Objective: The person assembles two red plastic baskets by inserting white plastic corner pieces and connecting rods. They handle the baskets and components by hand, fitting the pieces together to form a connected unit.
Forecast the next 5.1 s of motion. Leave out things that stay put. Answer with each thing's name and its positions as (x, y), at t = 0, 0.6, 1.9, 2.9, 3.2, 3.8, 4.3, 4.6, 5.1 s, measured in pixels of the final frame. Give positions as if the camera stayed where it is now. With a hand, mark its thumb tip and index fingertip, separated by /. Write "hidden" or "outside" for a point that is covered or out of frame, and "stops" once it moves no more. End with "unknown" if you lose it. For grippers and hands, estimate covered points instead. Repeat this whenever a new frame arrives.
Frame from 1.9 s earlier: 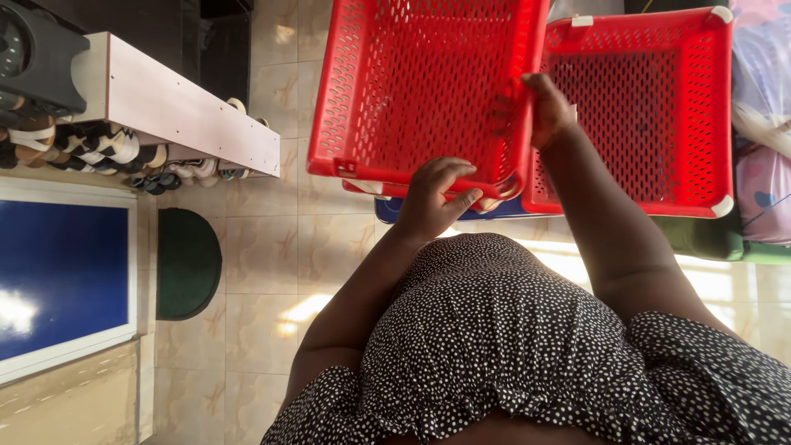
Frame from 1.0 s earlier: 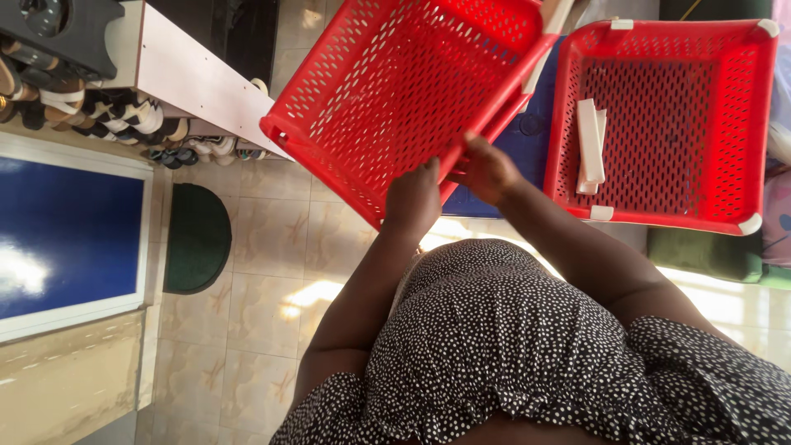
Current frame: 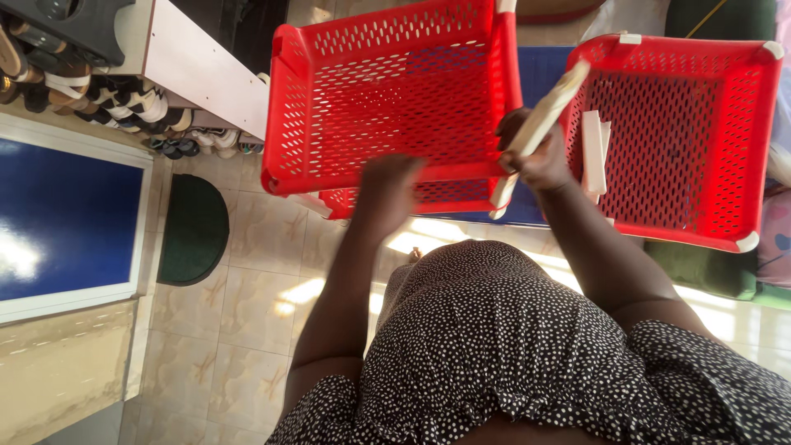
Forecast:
two-tier red plastic basket rack: (395, 109) (436, 71) (443, 78) (475, 76) (478, 78) (487, 90) (484, 91) (492, 86) (488, 83)
white plastic connecting rod: (546, 114) (532, 146) (434, 186) (355, 166) (345, 166) (338, 178) (368, 161) stops
white plastic connecting rod: (507, 5) (595, 18) (613, 51) (585, 153) (578, 160) (568, 197) (568, 191) (568, 191) (570, 184)
left hand: (414, 188)/(422, 164) (487, 192)/(481, 158) (452, 199)/(433, 157) (388, 170)/(371, 158) (383, 170)/(365, 153) (381, 174)/(355, 156) (486, 187)/(480, 144) (506, 203)/(510, 150) (550, 203)/(538, 187)
right hand: (504, 160)/(508, 145) (479, 172)/(492, 154) (510, 149)/(508, 136) (464, 189)/(466, 171) (461, 189)/(461, 171) (456, 205)/(455, 186) (474, 192)/(476, 164) (497, 220)/(497, 188) (538, 205)/(576, 166)

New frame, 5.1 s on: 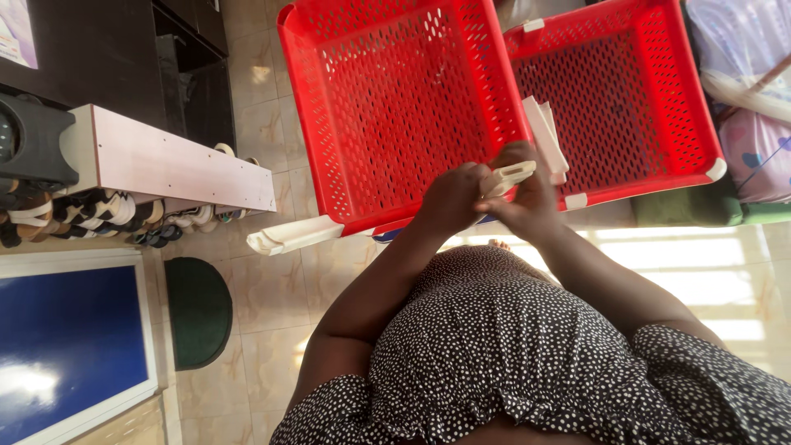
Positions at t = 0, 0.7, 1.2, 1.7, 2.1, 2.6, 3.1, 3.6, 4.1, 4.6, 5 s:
two-tier red plastic basket rack: (402, 109) (399, 105) (402, 105) (404, 103) (403, 101) (400, 103) (399, 103) (398, 102) (403, 104) (423, 110) (423, 110)
white plastic connecting rod: (507, 178) (507, 172) (513, 173) (517, 176) (513, 162) (525, 141) (553, 127) (582, 122) (576, 159) (566, 156) (565, 134)
left hand: (500, 198)/(485, 184) (494, 191)/(481, 188) (497, 194)/(486, 188) (499, 196)/(493, 184) (499, 199)/(491, 188) (501, 201)/(486, 186) (510, 202)/(500, 177) (539, 208)/(534, 165) (547, 206)/(534, 159) (561, 196)/(545, 152) (596, 224)/(594, 179)
right hand: (482, 207)/(505, 161) (472, 181)/(481, 176) (476, 180)/(486, 178) (482, 180)/(492, 178) (480, 176)/(489, 172) (485, 163)/(496, 159) (527, 158)/(523, 133) (603, 132)/(570, 133) (592, 162)/(571, 157) (579, 168)/(572, 153) (574, 154)/(572, 140)

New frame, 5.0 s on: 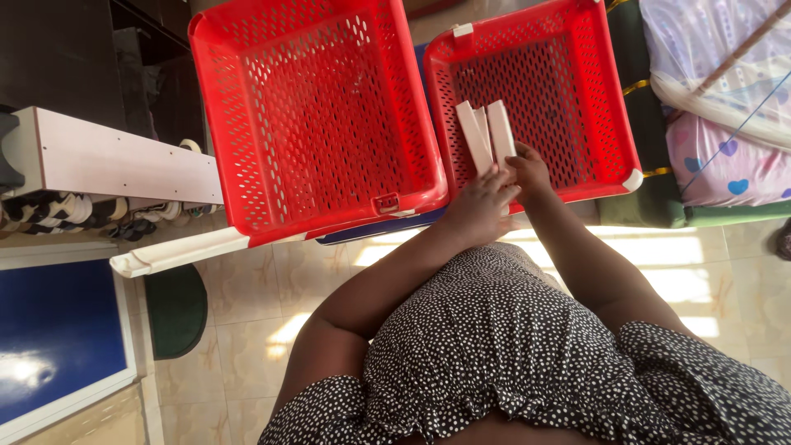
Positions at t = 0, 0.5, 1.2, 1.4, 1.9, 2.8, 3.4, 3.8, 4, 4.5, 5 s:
two-tier red plastic basket rack: (319, 117) (319, 117) (319, 117) (319, 117) (319, 117) (335, 114) (343, 113) (346, 112) (350, 112) (352, 110) (357, 109)
white plastic connecting rod: (179, 252) (179, 252) (179, 252) (179, 252) (179, 252) (212, 239) (208, 234) (214, 234) (210, 227) stops
left hand: (516, 228)/(516, 183) (540, 201)/(513, 177) (542, 241)/(548, 191) (492, 242)/(510, 195) (293, 267)/(269, 261) (295, 226)/(267, 208) (293, 221)/(271, 205) (293, 223)/(275, 208) (294, 225)/(278, 209) stops
right hand: (508, 155)/(509, 140) (502, 160)/(511, 142) (514, 130)/(520, 109) (490, 136)/(492, 110) (353, 231)/(340, 195) (212, 258)/(211, 226) (199, 236)/(213, 225) (201, 234)/(217, 225) stops

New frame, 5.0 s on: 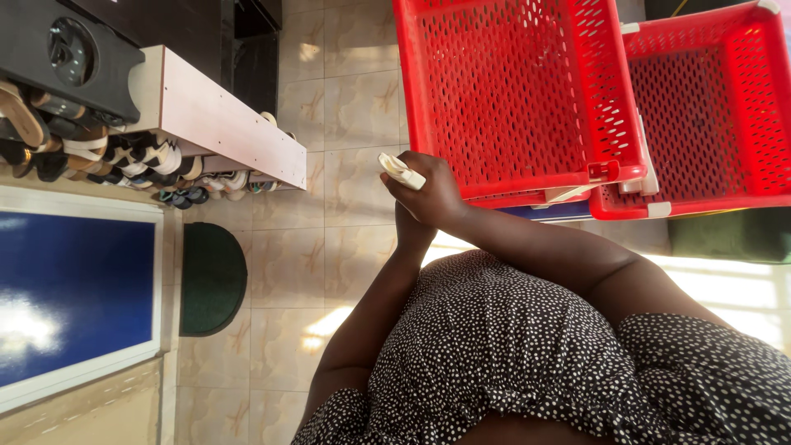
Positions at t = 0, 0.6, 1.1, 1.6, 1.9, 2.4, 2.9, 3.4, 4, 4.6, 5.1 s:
two-tier red plastic basket rack: (515, 89) (514, 85) (504, 89) (504, 89) (504, 89) (504, 89) (504, 89) (504, 89) (524, 88) (546, 86) (554, 84)
white plastic connecting rod: (402, 172) (453, 167) (608, 107) outside (712, 122) (668, 150) (652, 149) (677, 149) (693, 158) stops
left hand: (441, 191)/(427, 175) (448, 181)/(417, 154) (534, 185)/(531, 149) (687, 229)/(706, 186) (722, 246)/(743, 212) (713, 239)/(700, 190) (697, 215)/(678, 169) (711, 249)/(728, 209) (595, 205)/(589, 173) (510, 159)/(487, 134) (453, 174)/(418, 161)
right hand: (384, 179)/(393, 173) (423, 181)/(432, 164) (538, 172)/(570, 102) (720, 156)/(751, 122) (683, 178)/(695, 150) (646, 187)/(678, 162) (635, 192)/(662, 167) (633, 176)/(651, 154) (624, 139)/(603, 134) (639, 133)/(659, 110) (589, 189)/(591, 171)

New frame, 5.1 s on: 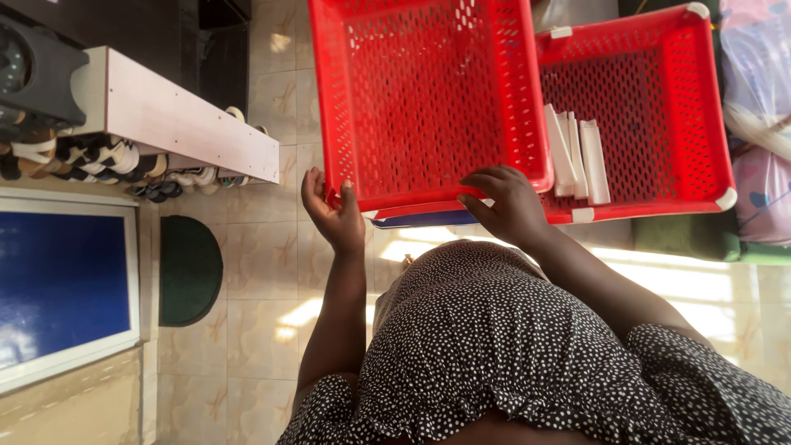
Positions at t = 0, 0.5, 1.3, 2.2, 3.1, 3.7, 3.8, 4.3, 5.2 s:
two-tier red plastic basket rack: (426, 96) (439, 108) (425, 127) (393, 130) (376, 129) (408, 141) (405, 145) (402, 118) (445, 113)
left hand: (347, 184)/(311, 172) (357, 196)/(351, 186) (359, 185)/(360, 187) (397, 213)/(377, 212) (460, 227)/(430, 222) (355, 131)/(322, 118) (352, 127)/(328, 125) (364, 145)/(349, 161) (405, 217)/(394, 216)
right hand: (462, 199)/(466, 181) (470, 205)/(477, 188) (499, 197)/(495, 189) (474, 218)/(468, 203) (419, 153)/(428, 85) (472, 178)/(479, 116) (473, 185)/(476, 126) (489, 166)/(499, 140) (508, 193)/(511, 181)

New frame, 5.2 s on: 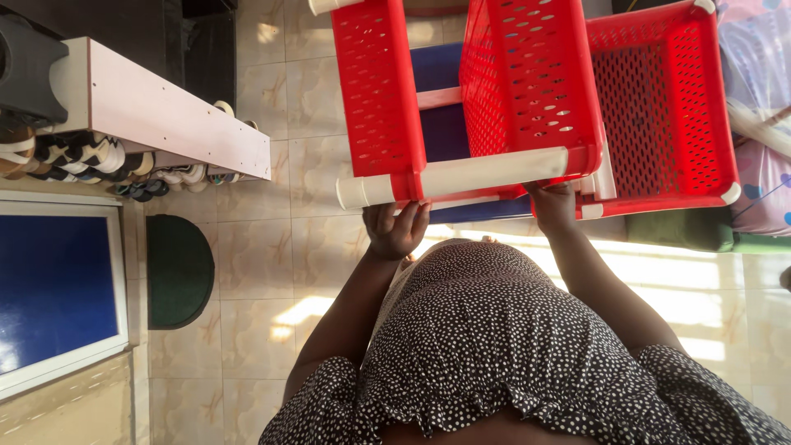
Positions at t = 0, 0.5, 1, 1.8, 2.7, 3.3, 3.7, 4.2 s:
two-tier red plastic basket rack: (463, 96) (454, 99) (446, 100) (447, 93) (447, 86) stops
left hand: (426, 203)/(414, 202) (431, 215)/(418, 210) (439, 202)/(420, 154) (424, 187)/(420, 153) (427, 189)/(424, 149) (426, 191)/(424, 151) stops
right hand: (524, 178)/(527, 166) (595, 177)/(647, 133) (450, 190)/(437, 156) (452, 180)/(455, 163) (455, 184)/(455, 159) (456, 175)/(452, 158) (451, 177)/(458, 162) (455, 176)/(458, 161)

